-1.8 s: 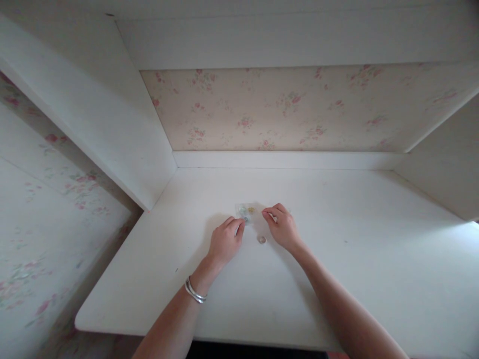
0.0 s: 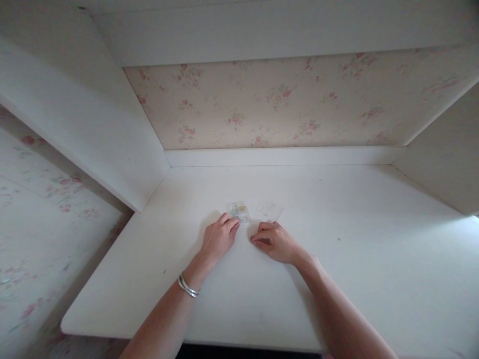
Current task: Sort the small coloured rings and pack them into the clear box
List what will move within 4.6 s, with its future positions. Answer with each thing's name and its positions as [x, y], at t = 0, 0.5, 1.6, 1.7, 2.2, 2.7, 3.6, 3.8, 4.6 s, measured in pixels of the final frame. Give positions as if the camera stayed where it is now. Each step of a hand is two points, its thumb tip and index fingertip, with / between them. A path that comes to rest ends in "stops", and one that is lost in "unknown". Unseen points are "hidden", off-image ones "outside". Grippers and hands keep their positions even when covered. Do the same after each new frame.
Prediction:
left hand: [239, 225]/[239, 224] [236, 229]/[239, 230] [252, 243]/[255, 242] [252, 244]/[255, 243] [247, 232]/[249, 232] [242, 226]/[244, 225] [254, 245]/[255, 247] [253, 245]/[254, 245] [247, 225]/[249, 226]
right hand: [256, 241]/[252, 246] [253, 225]/[249, 225] [261, 219]/[257, 221] [261, 219]/[257, 221] [256, 239]/[253, 241] [257, 239]/[253, 244] [260, 219]/[256, 219] [259, 220]/[255, 220] [257, 242]/[254, 245]

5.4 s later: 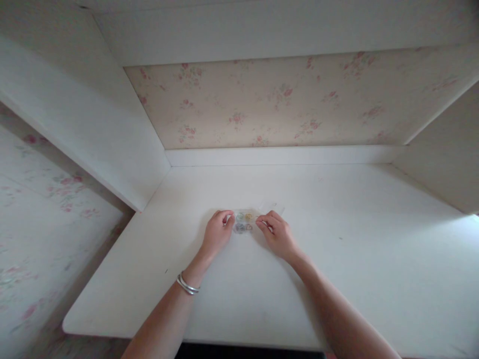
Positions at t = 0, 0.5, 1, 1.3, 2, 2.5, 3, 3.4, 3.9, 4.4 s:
clear plastic lid: [275, 207] [275, 207] [275, 201] [263, 212] [252, 212] [249, 219] stops
left hand: [233, 216]/[234, 213] [233, 215]/[233, 212] [236, 218]/[235, 213] [239, 220]/[240, 216] [253, 239]/[242, 207] [248, 234]/[241, 208] [247, 236]/[242, 212] [247, 236]/[243, 212] stops
right hand: [259, 222]/[255, 223] [269, 214]/[270, 207] [281, 209]/[278, 205] [282, 204]/[275, 209] [264, 218]/[265, 204] [260, 219]/[260, 209] [259, 221]/[259, 212] [259, 222]/[258, 213] [258, 224]/[256, 215] [258, 225]/[254, 216]

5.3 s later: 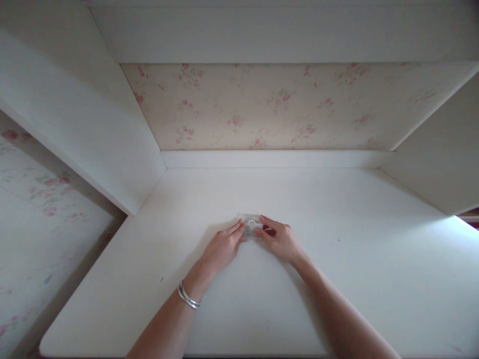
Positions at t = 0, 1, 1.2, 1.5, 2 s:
clear plastic box: [249, 226] [249, 231] [249, 231] [248, 231] [278, 218]
clear plastic lid: [251, 223] [250, 227] [250, 228] [250, 227] [278, 215]
left hand: [243, 238]/[250, 224] [251, 246]/[249, 234] [251, 246]/[249, 233] [250, 249]/[241, 213] [250, 251]/[242, 215]
right hand: [259, 230]/[257, 218] [261, 229]/[253, 222] [262, 227]/[254, 221] [256, 231]/[257, 219] [276, 224]/[283, 208]

